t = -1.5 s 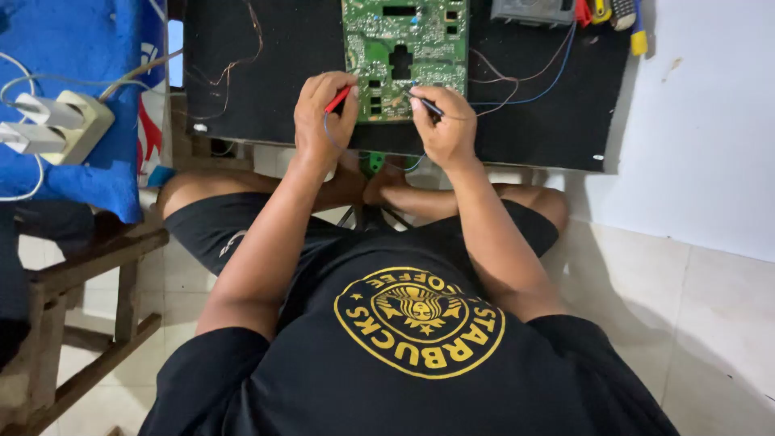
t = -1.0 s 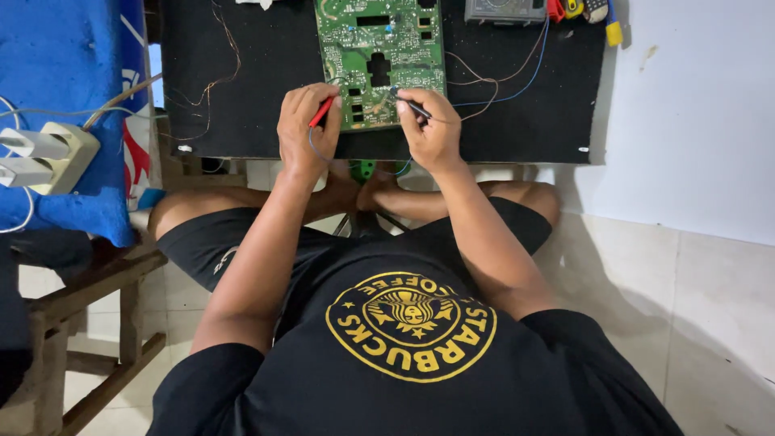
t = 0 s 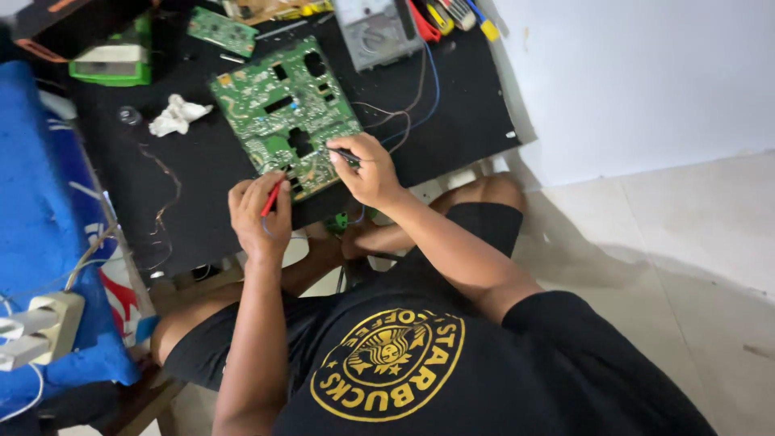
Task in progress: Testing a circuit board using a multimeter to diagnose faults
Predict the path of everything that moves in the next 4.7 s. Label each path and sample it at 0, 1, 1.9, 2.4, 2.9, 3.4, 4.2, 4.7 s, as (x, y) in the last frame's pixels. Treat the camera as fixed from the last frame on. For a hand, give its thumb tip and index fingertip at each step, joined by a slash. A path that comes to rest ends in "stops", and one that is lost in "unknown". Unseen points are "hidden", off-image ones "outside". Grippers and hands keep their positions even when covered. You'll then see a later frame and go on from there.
black multimeter probe: (346, 156) (341, 144) (333, 166) (335, 162) (337, 158) (334, 163) (332, 169) (343, 166)
left hand: (286, 181)/(284, 176) (283, 184)/(276, 176) (273, 197)/(271, 192) (284, 164)/(282, 160) (278, 188)/(273, 182) (272, 195)/(271, 187) stops
right hand: (329, 153)/(327, 145) (328, 145)/(326, 138) (320, 164)/(315, 157) (333, 165)/(326, 151) (321, 154)/(323, 145) (322, 166)/(320, 154) (316, 168)/(314, 161) (328, 166)/(325, 166)

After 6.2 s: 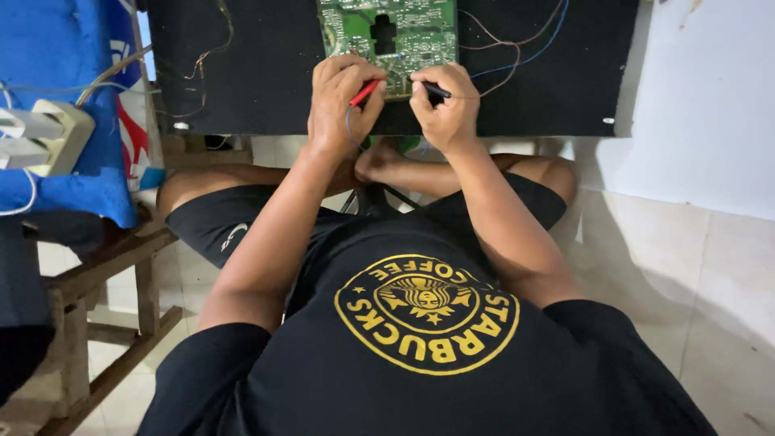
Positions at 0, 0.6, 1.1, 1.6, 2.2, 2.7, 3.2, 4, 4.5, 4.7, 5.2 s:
left hand: (382, 82)/(383, 76) (375, 85)/(373, 87) (377, 87)/(375, 86) (377, 81)/(377, 83) (376, 85)/(367, 78) (373, 83)/(363, 77) (375, 83)/(367, 76) (364, 91)/(359, 92) (368, 86)/(366, 86) (370, 84)/(367, 83) (366, 89)/(364, 87)

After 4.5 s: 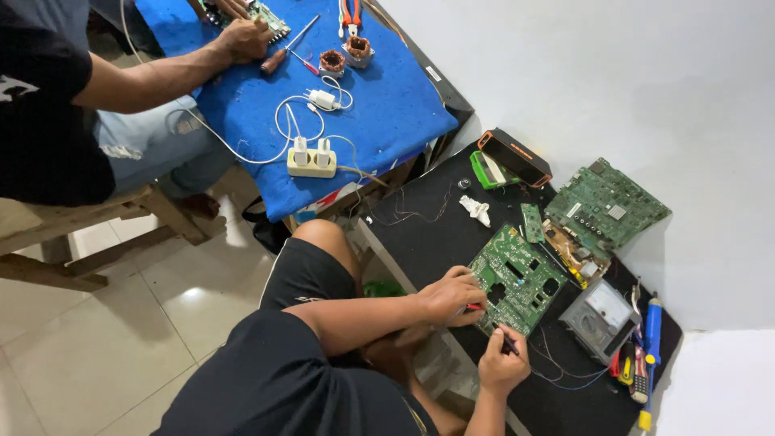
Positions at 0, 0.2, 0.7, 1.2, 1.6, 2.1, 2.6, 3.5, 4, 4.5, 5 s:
black multimeter probe: (509, 343) (509, 344) (507, 348) (502, 355) (540, 371) (527, 369) stops
right hand: (504, 333)/(500, 329) (504, 332)/(501, 329) (503, 334)/(498, 333) (496, 337)/(494, 340) (535, 355)/(534, 352) (523, 353)/(520, 348) stops

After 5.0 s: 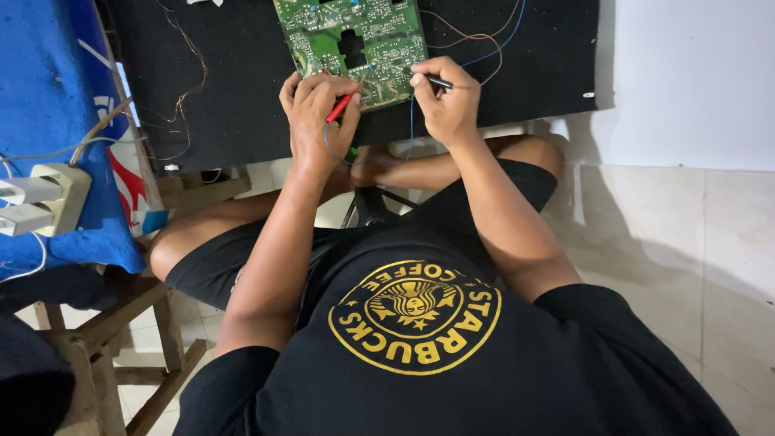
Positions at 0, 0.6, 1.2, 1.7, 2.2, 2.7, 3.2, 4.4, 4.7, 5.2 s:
red multimeter probe: (339, 108) (340, 108) (340, 108) (339, 108) (341, 108) (347, 113) (329, 105) (351, 126) (355, 122) (353, 119)
black multimeter probe: (437, 81) (451, 79) (443, 81) (443, 84) (433, 93) (415, 105) (450, 75) (433, 98) (433, 102) (426, 105)
left hand: (353, 94)/(356, 92) (355, 95)/(356, 91) (356, 94)/(356, 91) (355, 94)/(356, 93) (357, 96)/(360, 91) (365, 99)/(366, 93) (350, 90)/(346, 81) (367, 109)/(367, 103) (375, 106)/(371, 100) (373, 106)/(369, 100)
right hand: (416, 74)/(413, 70) (434, 69)/(429, 67) (427, 70)/(422, 67) (428, 74)/(422, 71) (412, 84)/(408, 78) (395, 103)/(389, 94) (437, 66)/(434, 52) (413, 90)/(409, 84) (413, 95)/(410, 93) (406, 99)/(402, 100)

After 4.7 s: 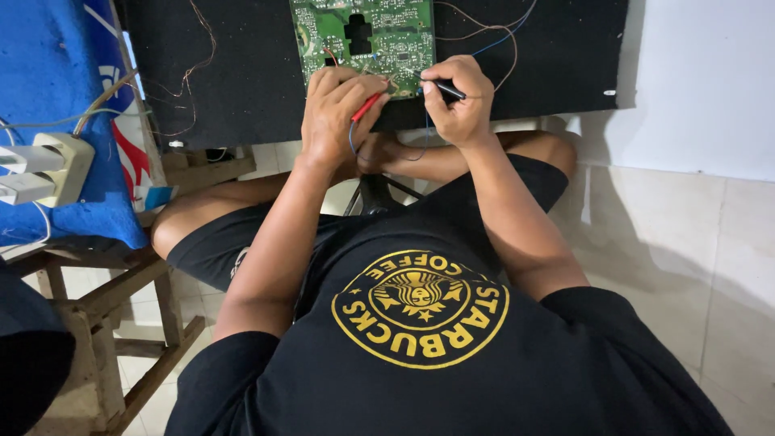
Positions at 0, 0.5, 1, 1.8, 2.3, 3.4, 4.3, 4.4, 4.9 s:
red multimeter probe: (366, 107) (364, 103) (363, 106) (362, 107) (361, 106) (362, 105) (348, 106) stops
left hand: (387, 90)/(384, 85) (385, 91)/(382, 84) (383, 93)/(382, 89) (383, 94)/(382, 90) (383, 95)/(381, 91) (382, 93)/(381, 90) (367, 101)/(365, 98) stops

